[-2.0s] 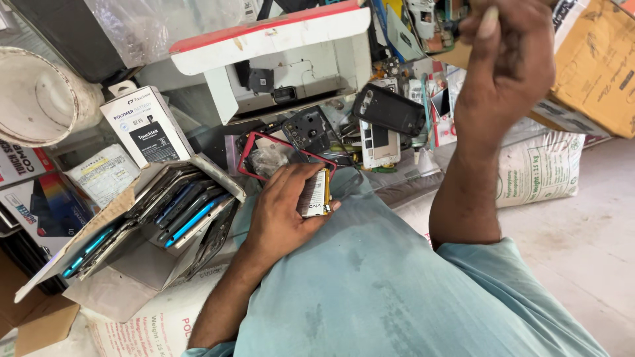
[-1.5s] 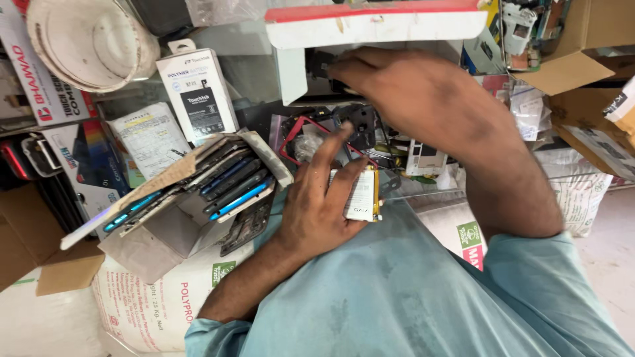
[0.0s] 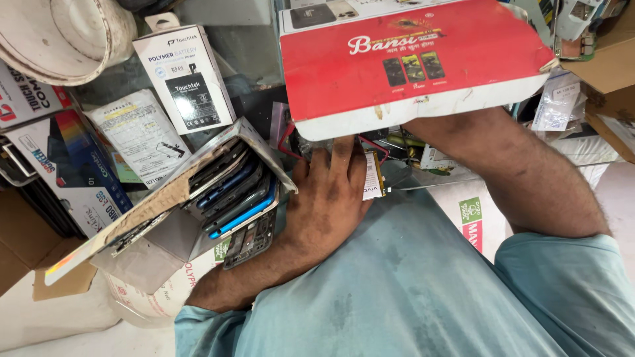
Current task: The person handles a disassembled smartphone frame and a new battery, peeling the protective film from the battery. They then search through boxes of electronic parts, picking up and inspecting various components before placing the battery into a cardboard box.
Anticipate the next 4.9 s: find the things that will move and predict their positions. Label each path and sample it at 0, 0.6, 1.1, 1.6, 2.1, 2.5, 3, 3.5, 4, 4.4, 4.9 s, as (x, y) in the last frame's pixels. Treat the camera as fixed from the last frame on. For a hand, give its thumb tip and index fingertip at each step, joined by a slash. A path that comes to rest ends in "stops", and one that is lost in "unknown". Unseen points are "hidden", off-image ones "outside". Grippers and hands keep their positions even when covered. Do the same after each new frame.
stack of yellow-edged phone batteries: (370, 177) (371, 174) (374, 185) (360, 192) (367, 181) (363, 184) (370, 185) (366, 179) (364, 179) (363, 168) (368, 170)
red and white Bansi box: (412, 64) (429, 62) (384, 48) (411, 26) (408, 37) (370, 49) (414, 55) (414, 44) (401, 50) (412, 75) (426, 62)
small black phone parts: hidden hidden (375, 54) (380, 52) (595, 113) hidden hidden hidden hidden hidden hidden
left hand: (363, 190)/(352, 157) (355, 186)/(347, 157) (360, 190)/(345, 166) (345, 171)/(347, 139) (355, 197)/(350, 159) (358, 209)/(351, 160) (360, 196)/(356, 160) (358, 185)/(349, 154) (357, 198)/(351, 157) (361, 194)/(348, 148) (367, 192)/(357, 138)
right hand: (390, 90)/(379, 60) (436, 65)/(430, 55) (376, 54)/(385, 31) (375, 50)/(373, 11) (585, 110)/(589, 93) outside (410, 116)/(407, 85) (391, 86)/(379, 61) (351, 83)/(344, 63) (381, 117)/(385, 87) (488, 116)/(492, 109)

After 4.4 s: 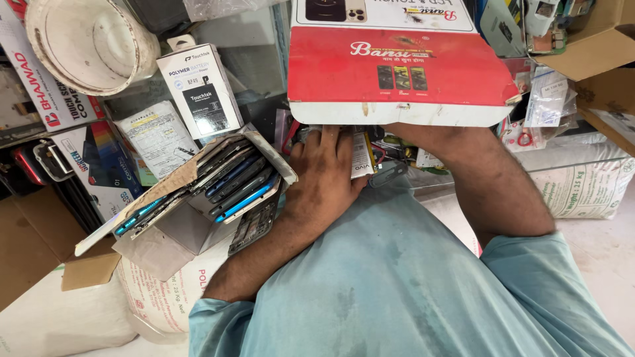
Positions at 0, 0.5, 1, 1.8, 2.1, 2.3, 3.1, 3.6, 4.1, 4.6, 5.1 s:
stack of yellow-edged phone batteries: (361, 154) (366, 154) (366, 159) (363, 151) (363, 150) (364, 150) (363, 157) (364, 155) (364, 156) (377, 220) (366, 238)
red and white Bansi box: (399, 67) (409, 54) (386, 69) (398, 68) (392, 62) (396, 63) (400, 71) (401, 67) (378, 49) (342, 37) (342, 37)
flat black phone back panel: hidden hidden hidden hidden hidden hidden hidden hidden (430, 57) (619, 98) outside
left hand: (361, 179)/(346, 135) (366, 176)/(353, 125) (369, 175)/(354, 129) (372, 167)/(349, 123) (373, 167)/(349, 121) (371, 168)/(348, 123) (369, 171)/(348, 127) (369, 173)/(350, 127) (371, 182)/(351, 126) (397, 226)/(394, 184) (391, 247)/(383, 208)
right hand: (368, 98)/(368, 69) (459, 88)/(459, 78) (403, 92)/(395, 82) (404, 71)/(397, 47) (399, 61)/(387, 38) (397, 58)/(387, 42) (386, 96)/(382, 55) (402, 84)/(374, 61) (460, 96)/(466, 88) (611, 136)/(614, 131) outside

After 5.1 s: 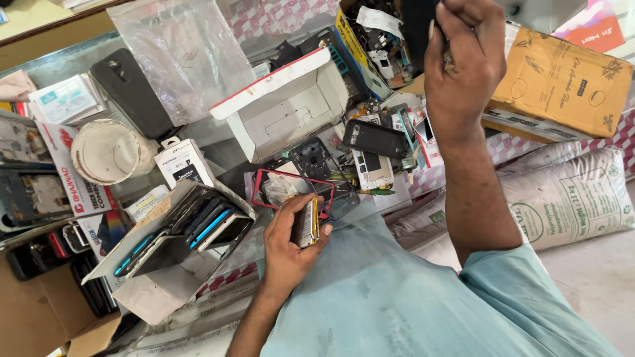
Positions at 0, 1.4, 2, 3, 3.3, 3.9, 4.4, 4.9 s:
stack of yellow-edged phone batteries: (307, 222) (293, 210) (273, 258) (215, 322) (174, 329) outside outside (19, 338)
brown cardboard box of batteries: hidden hidden hidden (14, 330) (14, 330) (14, 330) (14, 330) (18, 307)
left hand: (331, 226)/(311, 194) (245, 210)/(304, 176) (258, 284)/(267, 226) outside/(179, 312) outside/(141, 329) outside outside outside
right hand: (435, 33)/(438, 15) (350, 210)/(347, 188) (293, 290)/(283, 239) (246, 340)/(229, 287) (225, 336)/(188, 297) outside outside (36, 340)/(1, 324)

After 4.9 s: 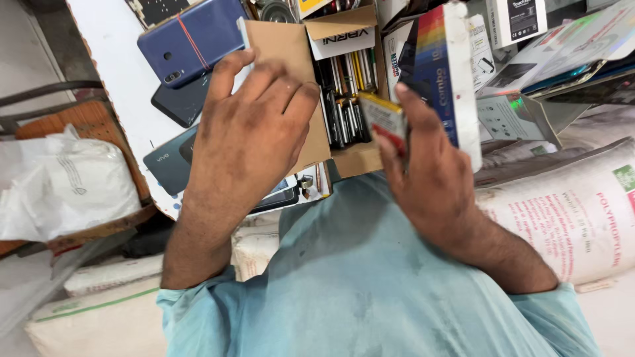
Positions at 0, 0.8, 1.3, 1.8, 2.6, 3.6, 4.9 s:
stack of yellow-edged phone batteries: (385, 123) (365, 82) (364, 56) (360, 50) (336, 51) (335, 55) (329, 69)
brown cardboard box of batteries: (337, 94) (338, 102) (338, 98) (338, 99) (333, 106) (333, 104) (337, 103)
left hand: (303, 108)/(310, 84) (309, 52)/(310, 42) (295, 67)/(316, 46) (296, 68)/(309, 49) (297, 70)/(307, 52) (298, 68)/(313, 46) (297, 68)/(310, 50)
right hand: (381, 139)/(408, 85) (365, 87)/(382, 39) (363, 58)/(383, 32) (356, 62)/(373, 42) (333, 65)/(357, 45) (331, 73)/(351, 52) (327, 68)/(331, 35)

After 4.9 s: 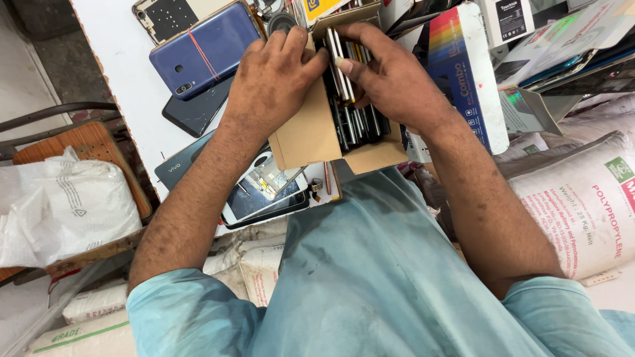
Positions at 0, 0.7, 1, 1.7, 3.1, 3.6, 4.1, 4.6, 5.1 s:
stack of yellow-edged phone batteries: (340, 65) (365, 55) (372, 50) (364, 51) (357, 59) (368, 45) (388, 53) (432, 50) (442, 55)
brown cardboard box of batteries: (345, 101) (344, 97) (343, 96) (342, 99) (346, 97) (348, 98) (349, 97) (348, 83) (345, 86)
left hand: (308, 68)/(320, 51) (301, 69)/(317, 51) (302, 67)/(318, 49) (303, 65)/(312, 50) (306, 68)/(311, 60) (310, 72)/(313, 64) (307, 75)/(312, 67) (337, 87)/(322, 43) (333, 70)/(319, 42)
right hand: (340, 64)/(339, 34) (377, 58)/(365, 17) (378, 69)/(364, 55) (375, 88)/(341, 67) (350, 95)/(365, 79) (344, 81)/(373, 72) (366, 88)/(391, 78) (428, 75)/(434, 66) (443, 79)/(445, 73)

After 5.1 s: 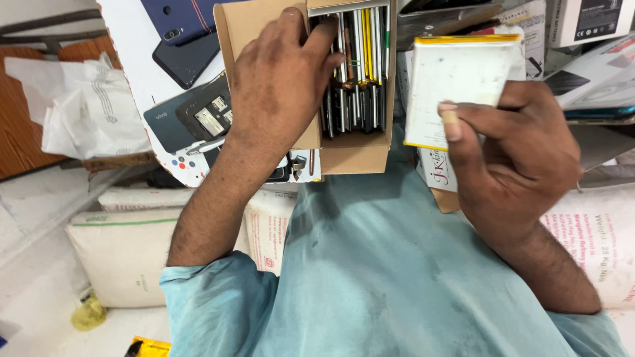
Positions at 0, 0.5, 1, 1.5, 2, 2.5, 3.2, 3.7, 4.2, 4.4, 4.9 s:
stack of yellow-edged phone batteries: (457, 89) (459, 106) (443, 101) (442, 104) (430, 111) (419, 101) (474, 104) (511, 98) (491, 98) (493, 93) (504, 96)
Lexgen battery with red label: hidden hidden hidden hidden hidden hidden (432, 135) (454, 128) (439, 131) (439, 129) (449, 130)
left hand: (336, 64)/(325, 26) (323, 60)/(319, 47) (332, 110)/(319, 88) (330, 105)/(322, 95) (358, 101)/(323, 82) (332, 81)/(318, 77) (405, 169)/(378, 169) (321, 75)/(309, 76) (289, 58)/(284, 62) (282, 66)/(283, 70) (289, 69)/(295, 75)
right hand: (449, 120)/(455, 113) (458, 132)/(461, 125) (439, 127)/(446, 119) (435, 130)/(441, 121) (430, 139)/(434, 125) (412, 133)/(416, 114) (441, 149)/(454, 99) (461, 133)/(486, 89) (445, 139)/(466, 103) (444, 137)/(466, 97) (454, 139)/(480, 88)

